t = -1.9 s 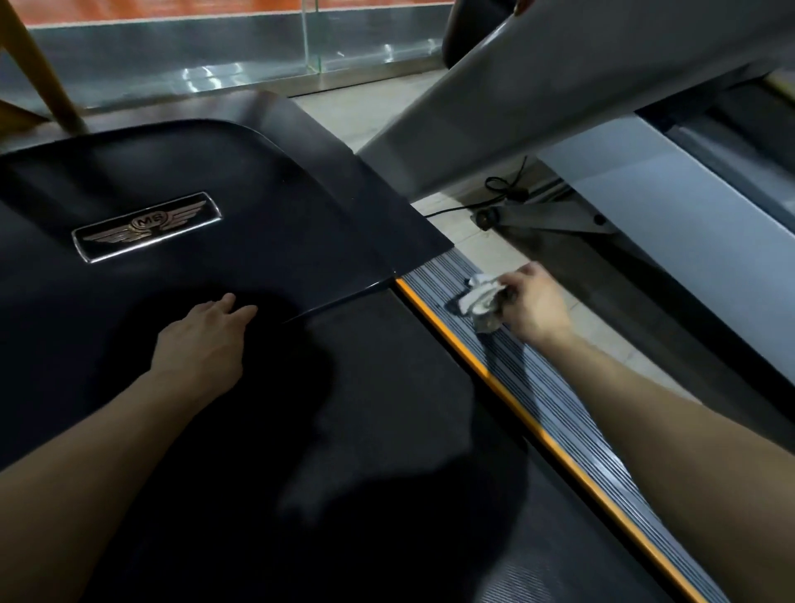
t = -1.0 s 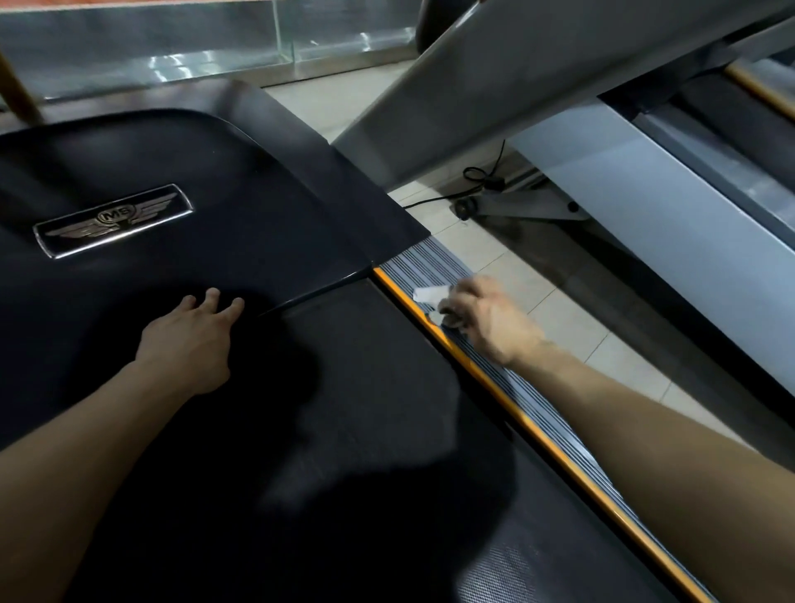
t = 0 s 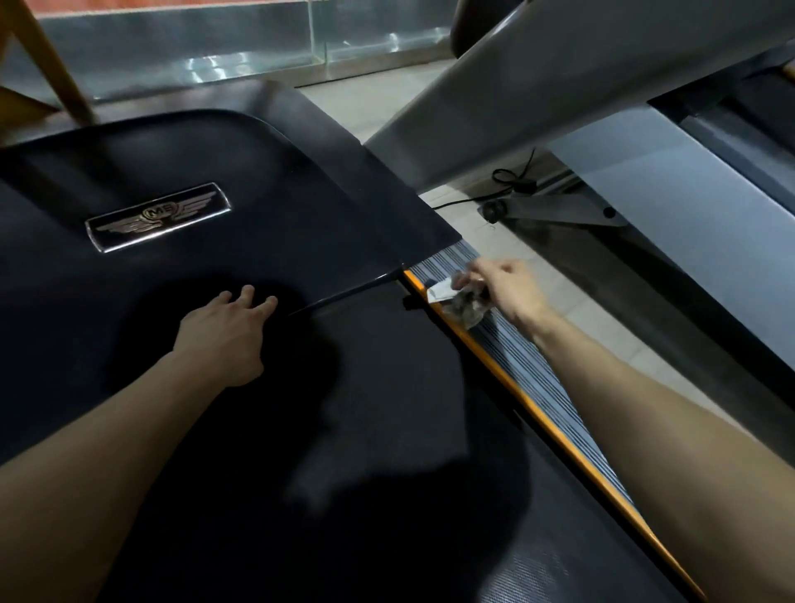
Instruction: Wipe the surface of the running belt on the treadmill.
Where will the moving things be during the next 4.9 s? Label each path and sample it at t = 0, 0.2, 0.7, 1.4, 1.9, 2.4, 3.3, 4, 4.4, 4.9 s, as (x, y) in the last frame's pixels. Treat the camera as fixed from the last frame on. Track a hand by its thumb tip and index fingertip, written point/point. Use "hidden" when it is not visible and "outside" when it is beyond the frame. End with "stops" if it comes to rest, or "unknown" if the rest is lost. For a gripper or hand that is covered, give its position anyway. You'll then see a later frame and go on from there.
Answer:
crumpled white cleaning wipe: (458, 298) (432, 268) (236, 300) (346, 179) (294, 174) (131, 202) outside outside outside (67, 282)
left hand: (268, 355)/(280, 284) (266, 330)/(272, 275) (243, 322)/(208, 242) (249, 316)/(234, 229) (228, 315)/(211, 233) (113, 352)/(55, 246) (44, 366)/outside (44, 363)/outside (44, 363)/outside (20, 387)/outside
right hand: (471, 273)/(462, 286) (432, 277)/(441, 248) (262, 295)/(252, 294) (363, 197)/(342, 178) (305, 185)/(285, 175) (149, 203)/(125, 208) (2, 273)/outside outside outside (71, 281)/(49, 277)

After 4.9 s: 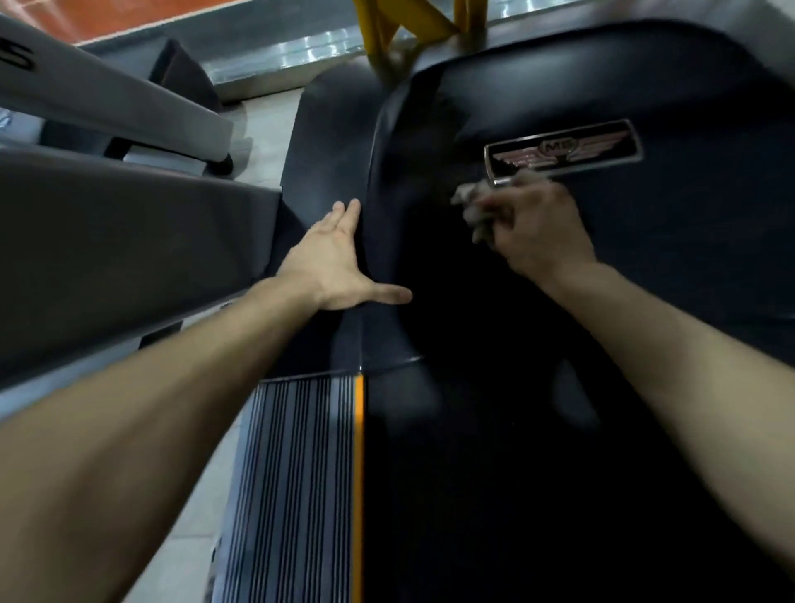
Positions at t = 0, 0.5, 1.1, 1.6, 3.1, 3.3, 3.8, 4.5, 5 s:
crumpled white cleaning wipe: (475, 210) (525, 250) (373, 198) (355, 313) (278, 329) (293, 292) (345, 350) (507, 360) (480, 410)
left hand: (423, 300)/(348, 196) (357, 386)/(343, 310) (320, 375)/(340, 317) (301, 378)/(298, 384) (242, 418)/(277, 353) (221, 447)/(271, 388) (222, 436)/(268, 378) (311, 404)/(351, 358) (472, 417)/(483, 358)
right hand: (481, 211)/(461, 201) (527, 257)/(510, 232) (373, 211)/(362, 197) (390, 335)/(359, 329) (288, 362)/(281, 353) (277, 325)/(289, 309) (343, 388)/(343, 383) (516, 370)/(496, 347) (490, 414)/(488, 360)

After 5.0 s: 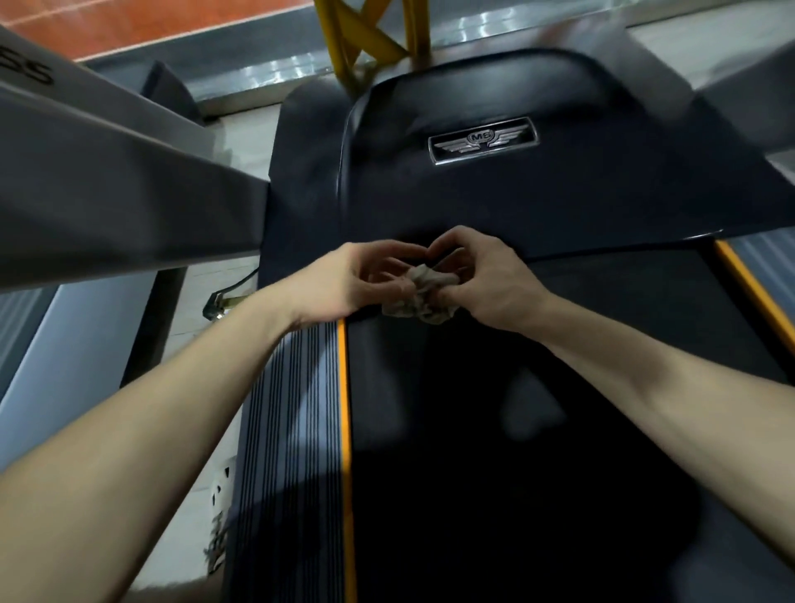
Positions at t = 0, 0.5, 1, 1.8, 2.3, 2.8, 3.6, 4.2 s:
crumpled white cleaning wipe: (422, 293) (421, 213) (414, 189) (482, 89) (461, 71) (375, 74) (568, 66) (509, 90)
left hand: (414, 290)/(423, 261) (406, 227)/(409, 211) (410, 199)/(427, 198) (391, 217)/(370, 131) (392, 217)/(374, 124) (392, 216)/(374, 125) (398, 217)/(375, 130) (463, 215)/(437, 125)
right hand: (429, 298)/(426, 261) (444, 250)/(445, 195) (409, 214)/(431, 175) (487, 98)/(483, 100) (463, 77)/(457, 76) (379, 88)/(367, 88) (580, 70)/(572, 81) (511, 93)/(512, 102)

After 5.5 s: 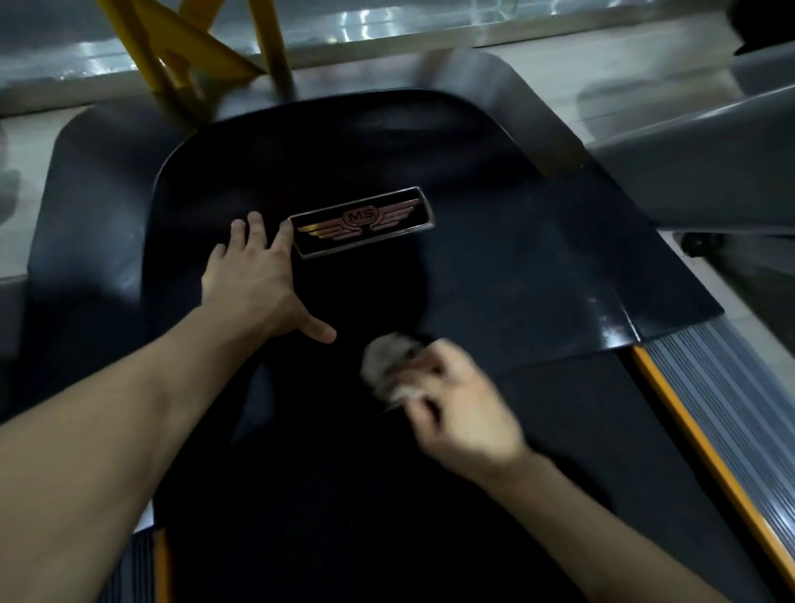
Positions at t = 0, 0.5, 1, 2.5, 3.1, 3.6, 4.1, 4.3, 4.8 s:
crumpled white cleaning wipe: (393, 367) (511, 321) (429, 184) (539, 298) (653, 293) (620, 239) (630, 213) (552, 146) (552, 315)
left hand: (349, 343)/(286, 211) (351, 345)/(376, 262) (359, 359)/(377, 193) (357, 364)/(414, 215) (405, 404)/(457, 264) (406, 405)/(489, 257) (409, 398)/(489, 251) (407, 398)/(490, 253) (402, 402)/(480, 261)
right hand: (420, 395)/(398, 383) (530, 346)/(516, 329) (436, 207)/(431, 207) (558, 335)/(530, 314) (661, 320)/(640, 294) (642, 268)/(618, 241) (643, 242)/(625, 226) (560, 163)/(545, 148) (582, 361)/(549, 323)

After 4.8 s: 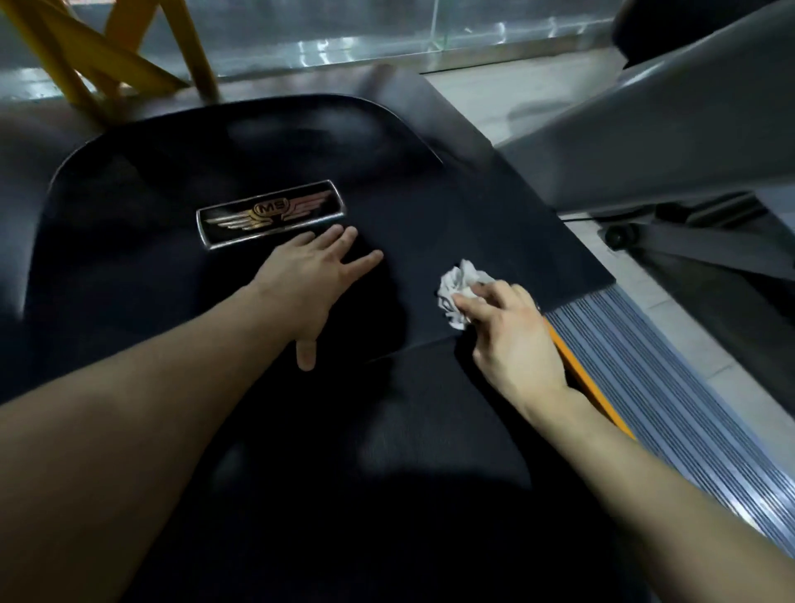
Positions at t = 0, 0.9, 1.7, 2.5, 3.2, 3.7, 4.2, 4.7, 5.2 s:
crumpled white cleaning wipe: (462, 293) outside outside outside (28, 202) (123, 436) (191, 501) (291, 568) outside
left hand: (310, 383)/(384, 241) outside (9, 469)/outside (16, 467)/outside (7, 466)/outside outside outside/(64, 550) outside outside
right hand: (492, 335)/(460, 302) (21, 422)/outside outside/(3, 239) outside/(16, 177) (49, 225)/(15, 215) (151, 451)/(99, 425) (235, 526)/(173, 493) (328, 602)/(287, 557) outside

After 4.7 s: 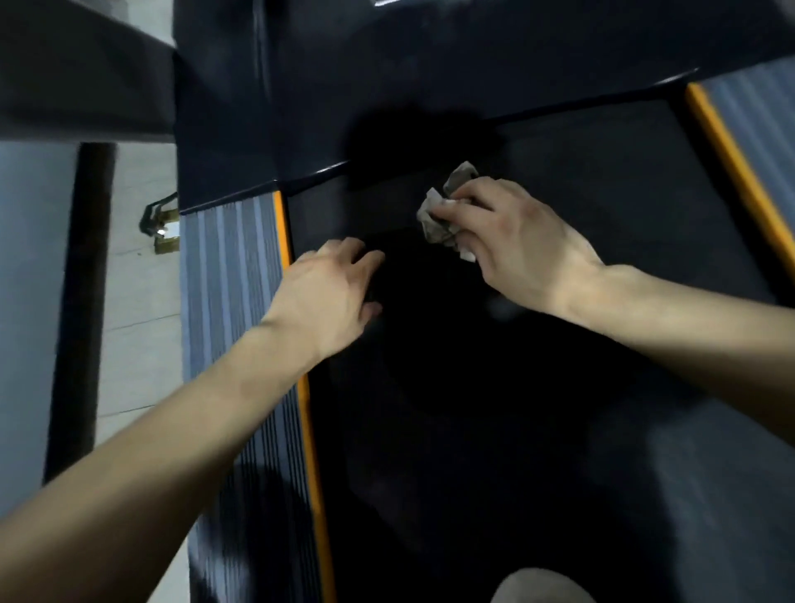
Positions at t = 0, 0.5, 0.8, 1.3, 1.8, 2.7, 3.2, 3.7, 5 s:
crumpled white cleaning wipe: (446, 210) (610, 344) (631, 446) outside outside outside hidden hidden hidden
left hand: (387, 302)/(384, 244) (471, 358)/(481, 314) (487, 454)/(519, 380) (440, 569)/(470, 509) outside outside outside unknown
right hand: (468, 235)/(443, 205) (609, 373)/(606, 331) (623, 485)/(626, 431) outside outside outside unknown

